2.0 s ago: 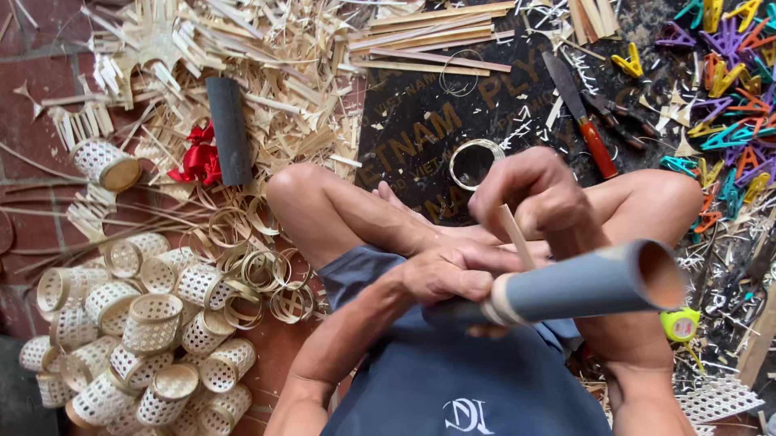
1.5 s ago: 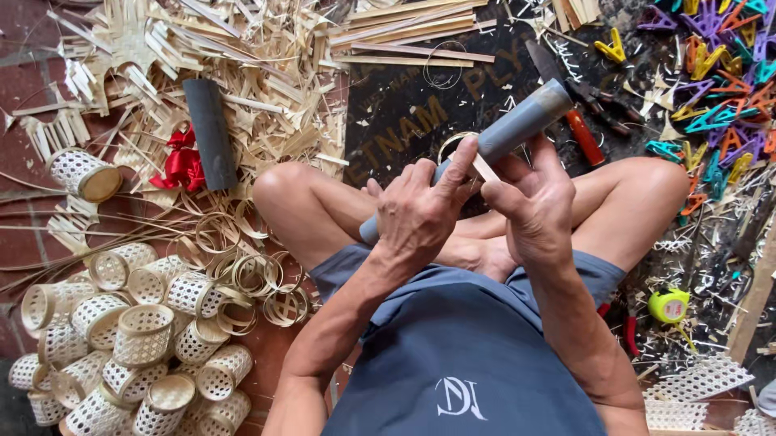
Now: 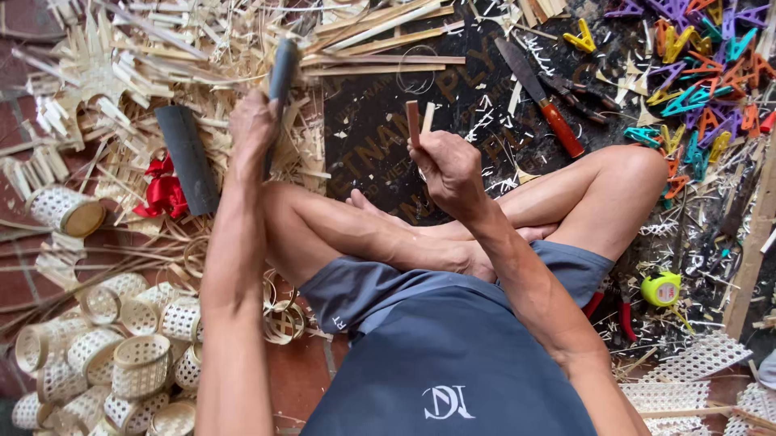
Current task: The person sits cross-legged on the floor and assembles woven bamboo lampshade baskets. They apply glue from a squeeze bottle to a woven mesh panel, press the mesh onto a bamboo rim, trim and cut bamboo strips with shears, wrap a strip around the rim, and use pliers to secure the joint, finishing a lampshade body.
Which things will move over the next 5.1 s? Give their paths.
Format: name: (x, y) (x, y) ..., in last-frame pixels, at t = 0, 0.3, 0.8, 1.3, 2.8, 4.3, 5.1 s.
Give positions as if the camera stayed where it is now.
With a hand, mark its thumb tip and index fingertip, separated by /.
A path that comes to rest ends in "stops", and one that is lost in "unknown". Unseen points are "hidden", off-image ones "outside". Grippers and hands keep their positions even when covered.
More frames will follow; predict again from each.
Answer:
long narrow grey plastic pipe: (278, 103) (271, 127) stops
thin curved bamboo rim strip: (418, 124) (409, 136) (322, 177) hidden (343, 213) (327, 211) (330, 214)
dark metal pliers: (578, 97) (578, 97) (574, 93) (529, 128) (430, 246) (437, 217) (429, 238)
left hand: (273, 91)/(268, 98) (335, 96)/(340, 99) (360, 186)/(372, 174) (403, 196)/(412, 191) (402, 239)/(402, 235) (406, 210)/(409, 199) (397, 235)/(399, 227)
right hand: (413, 151)/(416, 145) (404, 161)/(406, 154) (575, 104)/(582, 86) (531, 148)/(530, 137) (455, 273)/(459, 267) (452, 229)/(456, 218) (436, 260)/(454, 255)

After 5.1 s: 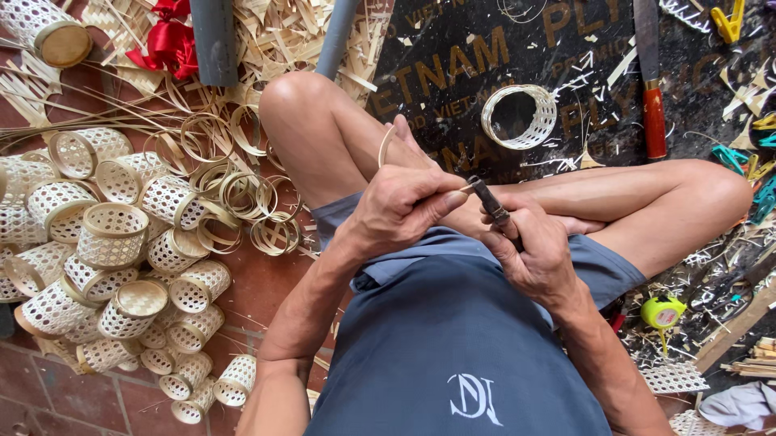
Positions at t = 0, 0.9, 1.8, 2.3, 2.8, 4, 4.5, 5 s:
thin curved bamboo rim strip: (384, 148) (386, 146) (393, 133) (356, 112) hidden (547, 293) (605, 352) (618, 324)
thin curved bamboo strip: hidden hidden hidden hidden hidden hidden (626, 403) (627, 368)
dark metal pliers: (497, 214) (481, 223) (602, 159) (728, 43) (726, 75) stops
knife with red handle: (650, 78) (650, 78) (650, 78) (650, 78) (597, 183) (568, 325) (546, 297) (557, 273)
left hand: (457, 198)/(460, 190) (453, 198)/(456, 189) (413, 168)/(423, 156) (455, 162)/(464, 134) (481, 203)/(494, 175) (525, 286)/(550, 256) (527, 245)/(546, 231) (515, 213)/(530, 193)
right hand: (483, 237)/(504, 236) (482, 239)/(476, 249) (589, 157)/(599, 163) (659, 68)/(691, 52) (609, 168)/(599, 125) (587, 365)/(576, 311) (557, 323)/(548, 255) (558, 293)/(529, 236)

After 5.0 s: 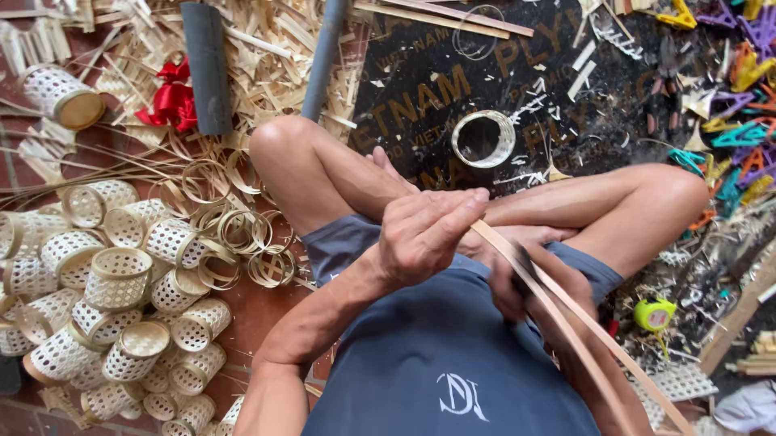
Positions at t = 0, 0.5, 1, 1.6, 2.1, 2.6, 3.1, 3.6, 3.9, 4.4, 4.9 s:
thin curved bamboo rim strip: (570, 303) (568, 152) (397, 72) (480, 115) (486, 198) (533, 187) (573, 196) (557, 189) (516, 206) (514, 232) (474, 148)
thin curved bamboo strip: (564, 329) (543, 201) (390, 54) (401, 114) stops
knife with red handle: (524, 269) (516, 214) (574, 46) (598, 137) stops
woven bamboo mesh cylinder: (484, 139) (484, 139) (484, 139) (484, 139) (484, 139) (484, 139) (468, 168) stops
left hand: (473, 214)/(480, 194) (492, 131)/(496, 113) (409, 60)/(406, 73) (455, 152)/(449, 161) (369, 180)/(402, 177) (416, 158)/(428, 152) (483, 142)/(477, 142) (422, 163)/(419, 152) (405, 181)/(420, 162) (410, 216)/(422, 215) (458, 217)/(468, 204)
right hand: (524, 286)/(495, 238) (506, 173)/(503, 167) (563, 44)/outside (558, 75)/(551, 55) (610, 164)/(607, 153) (651, 196)/(636, 192) (680, 220)/(667, 213) (671, 205)/(656, 202) (638, 199)/(620, 192) (625, 271)/(597, 263) (491, 215)/(498, 209)

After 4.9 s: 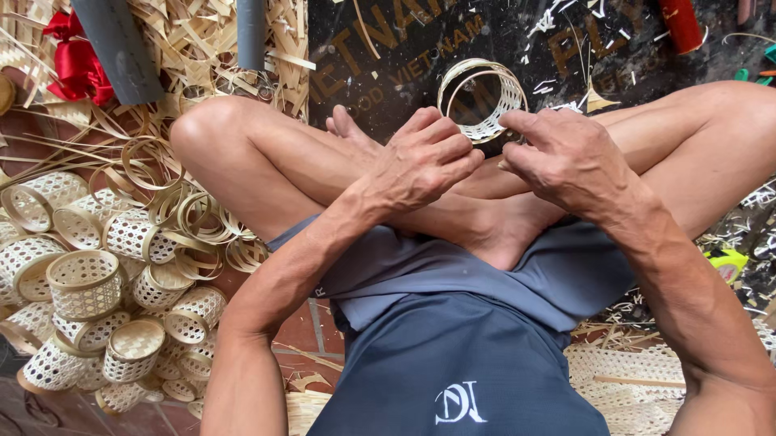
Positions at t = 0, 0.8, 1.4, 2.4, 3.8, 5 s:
thin curved bamboo rim strip: (480, 69) (480, 70) (477, 70) (456, 76) (460, 107) (424, 164)
woven bamboo mesh cylinder: (481, 102) (480, 104) (479, 102) (459, 109) (458, 109) (443, 197)
left hand: (463, 172)/(476, 153) (459, 170)/(476, 150) (465, 138)/(463, 141) (444, 160)/(438, 156) (443, 182)/(456, 159) (414, 234)/(442, 228)
right hand: (509, 164)/(520, 155) (507, 163)/(503, 152) (503, 164)/(499, 151) (472, 155)/(477, 150) (483, 168)/(485, 164) (453, 164)/(466, 160)

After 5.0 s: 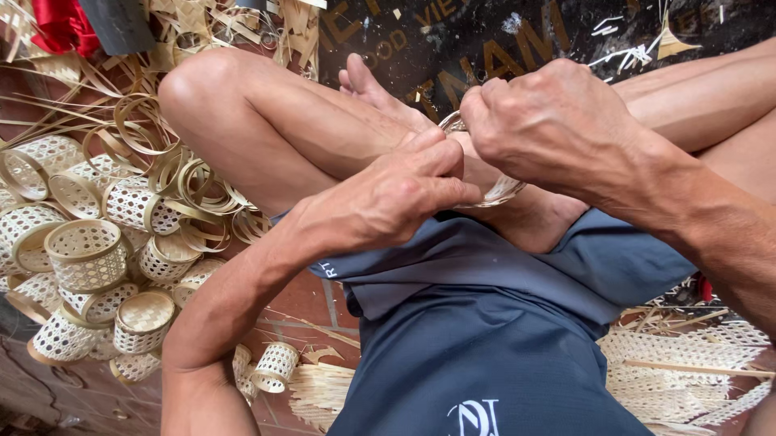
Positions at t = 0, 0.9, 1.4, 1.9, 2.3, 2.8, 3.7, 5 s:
thin curved bamboo rim strip: (458, 119) (483, 162) (475, 206) (470, 195) (471, 184) (468, 199) (462, 185) (461, 175)
woven bamboo mesh cylinder: (483, 160) (480, 185) (471, 201) (468, 196) (469, 189) (467, 195) (461, 181) (458, 181)
left hand: (443, 204)/(478, 198) (458, 270)/(481, 232) (438, 275)/(452, 249) (435, 267)/(455, 234) (439, 260)/(452, 234) (436, 259)/(446, 234) (441, 233)/(445, 215) (447, 240)/(464, 208)
right hand: (493, 119)/(510, 115) (515, 245)/(502, 218) (510, 256)/(499, 241) (519, 267)/(492, 239) (512, 252)/(488, 226) (505, 252)/(491, 234) (488, 221)/(498, 222) (497, 239)/(489, 224)

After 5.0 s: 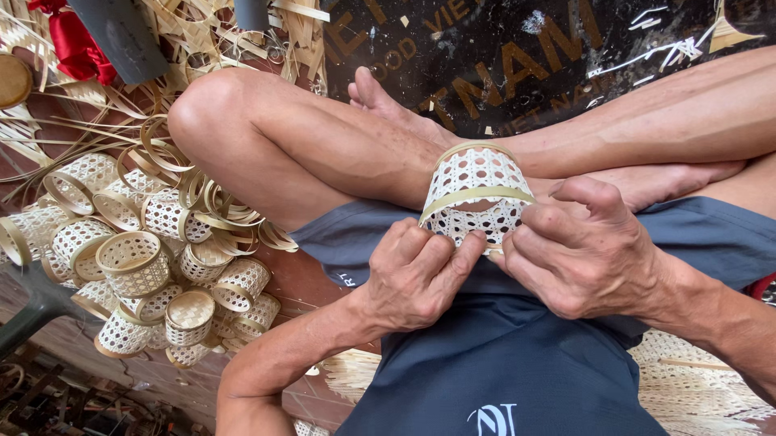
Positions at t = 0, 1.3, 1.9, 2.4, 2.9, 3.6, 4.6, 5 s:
thin curved bamboo rim strip: (479, 193) (500, 152) (594, 22) (488, 11) (605, 23) (704, 18) outside (625, 85)
woven bamboo mesh cylinder: (477, 196) (495, 186) (538, 94) stops
red-handled shears: hidden hidden hidden hidden (728, 264) (761, 278) outside outside
left hand: (465, 260)/(481, 230) (458, 259)/(475, 236) (512, 145)/(542, 109) (482, 175)/(489, 165) (513, 164)/(518, 146) (682, 204)/(699, 194) (563, 236)/(576, 225) (408, 307)/(429, 292)
right hand: (518, 260)/(509, 245) (527, 253)/(523, 238) (564, 160)/(555, 133) outside outside (749, 268)/outside outside (751, 265)/outside

